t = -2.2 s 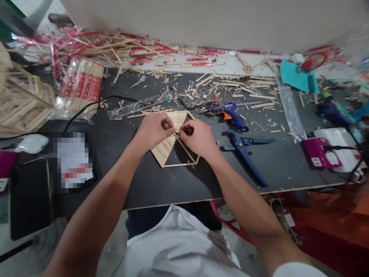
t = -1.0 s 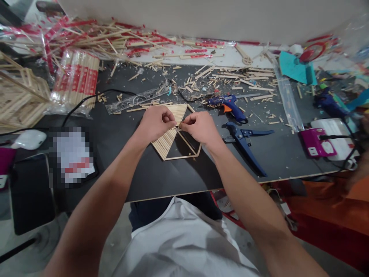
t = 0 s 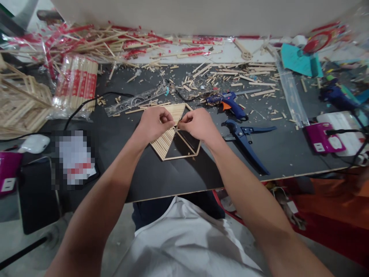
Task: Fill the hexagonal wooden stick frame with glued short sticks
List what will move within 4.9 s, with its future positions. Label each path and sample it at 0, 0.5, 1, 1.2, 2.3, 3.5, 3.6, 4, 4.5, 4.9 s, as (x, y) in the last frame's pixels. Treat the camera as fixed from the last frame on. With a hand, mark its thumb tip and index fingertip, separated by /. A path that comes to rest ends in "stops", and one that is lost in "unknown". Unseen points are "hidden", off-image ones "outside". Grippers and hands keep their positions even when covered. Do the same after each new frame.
blue cutting pliers: (242, 137) (242, 137) (242, 137) (242, 137) (217, 131) (191, 124) stops
short wooden stick piece: (176, 126) (176, 127) (178, 124) (181, 123) hidden (179, 115) stops
left hand: (174, 124)/(172, 124) (174, 123)/(171, 124) (176, 123)/(176, 126) (178, 123)/(178, 126) (172, 112)/(171, 115) (179, 120)/(177, 120) (179, 119)/(176, 120) (178, 119)/(177, 121) stops
right hand: (179, 126)/(180, 129) (179, 127)/(179, 128) (183, 125)/(179, 126) (188, 123)/(184, 124) (223, 134)/(217, 148) (197, 136)/(189, 139) (197, 136)/(189, 140) (194, 136)/(188, 143) (192, 136)/(190, 145) (192, 135)/(191, 144)

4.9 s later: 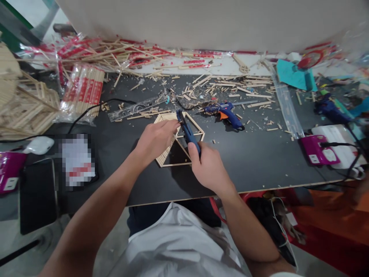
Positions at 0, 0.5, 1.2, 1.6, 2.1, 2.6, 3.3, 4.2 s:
blue cutting pliers: (189, 135) (187, 132) (220, 141) (237, 145) (234, 134) stops
blue hot glue gun: (225, 111) (225, 111) (225, 111) (225, 111) (225, 110) (229, 98) (199, 116) (198, 116)
left hand: (175, 126)/(178, 128) (172, 124)/(177, 126) (168, 118)/(170, 121) (164, 117)/(164, 118) (164, 116)/(164, 118) (164, 116)/(165, 118) (166, 116)/(165, 118) (167, 117)/(166, 120)
right hand: (189, 142)/(189, 150) (186, 142)/(188, 151) (215, 146)/(224, 144) (232, 153)/(250, 142) (219, 117)/(228, 113) (221, 114)/(229, 103) (198, 126)/(203, 118) (199, 126)/(203, 120)

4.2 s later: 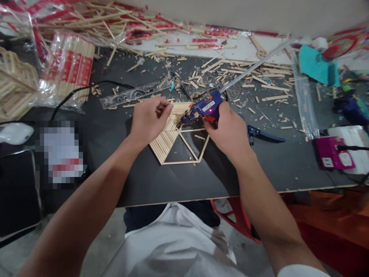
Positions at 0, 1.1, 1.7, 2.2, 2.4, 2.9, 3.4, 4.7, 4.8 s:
blue hot glue gun: (208, 107) (210, 107) (210, 108) (218, 108) (217, 107) (217, 107) (217, 109) (251, 101) (251, 101)
left hand: (170, 107)/(169, 110) (168, 106)/(168, 109) (169, 107)/(168, 109) (169, 107)/(168, 110) (169, 107)/(168, 109) (169, 106)/(168, 110) (170, 107)/(168, 110) (176, 119)/(174, 126) (177, 121)/(174, 129)
right hand: (206, 119)/(210, 112) (208, 120)/(213, 113) (209, 121)/(212, 114) (215, 119)/(219, 112) (214, 119)/(217, 111) (214, 120)/(216, 111) (215, 120)/(216, 112) (187, 122)/(182, 122) (183, 124)/(179, 126)

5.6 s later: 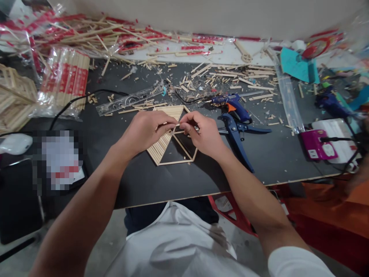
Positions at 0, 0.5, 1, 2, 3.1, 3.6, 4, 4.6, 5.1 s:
left hand: (174, 124)/(177, 126) (179, 124)/(179, 125) (177, 126)/(177, 129) (175, 128)/(176, 132) (178, 129)/(177, 133) (169, 132)/(173, 131) (172, 125)/(173, 126) (149, 110)/(150, 101) (162, 119)/(164, 122)
right hand: (179, 123)/(182, 126) (181, 121)/(184, 122) (179, 122)/(183, 124) (178, 127)/(181, 126) (180, 129)/(183, 128) (180, 129)/(182, 129) (181, 130)/(176, 130) (180, 126)/(182, 127) (178, 126)/(174, 129)

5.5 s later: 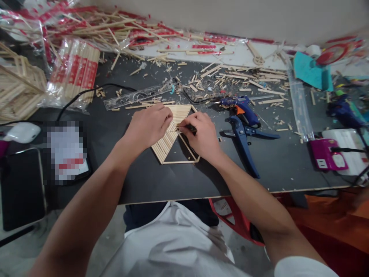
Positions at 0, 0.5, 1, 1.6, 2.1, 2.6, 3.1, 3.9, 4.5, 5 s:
left hand: (169, 118)/(169, 120) (169, 118)/(169, 121) (169, 118)/(169, 121) (176, 122)/(175, 123) (178, 126)/(175, 122) (179, 126)/(175, 121) (175, 122)/(175, 121) (173, 105)/(170, 114) (172, 118)/(175, 116) (178, 127)/(180, 124)
right hand: (181, 127)/(179, 127) (180, 127)/(179, 127) (181, 128)/(179, 128) (184, 125)/(180, 125) (185, 124)/(181, 125) (182, 124)/(181, 125) (181, 125)/(180, 126) (191, 112)/(190, 125) (194, 116)/(189, 114) (194, 118)/(189, 115)

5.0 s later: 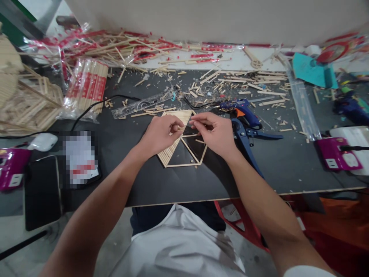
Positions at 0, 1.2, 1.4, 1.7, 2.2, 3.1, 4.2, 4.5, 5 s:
left hand: (180, 131)/(182, 129) (177, 130)/(179, 128) (171, 124)/(174, 120) (141, 87)/(145, 83) (148, 86)/(151, 89) (179, 128)/(177, 133) (179, 131)/(175, 130) stops
right hand: (195, 123)/(190, 120) (193, 132)/(190, 131) (193, 131)/(190, 131) (193, 130)/(191, 131) (196, 128)/(193, 129) (182, 132)/(180, 133) (183, 133)/(180, 135) (187, 131)/(183, 133) (187, 132)/(184, 133)

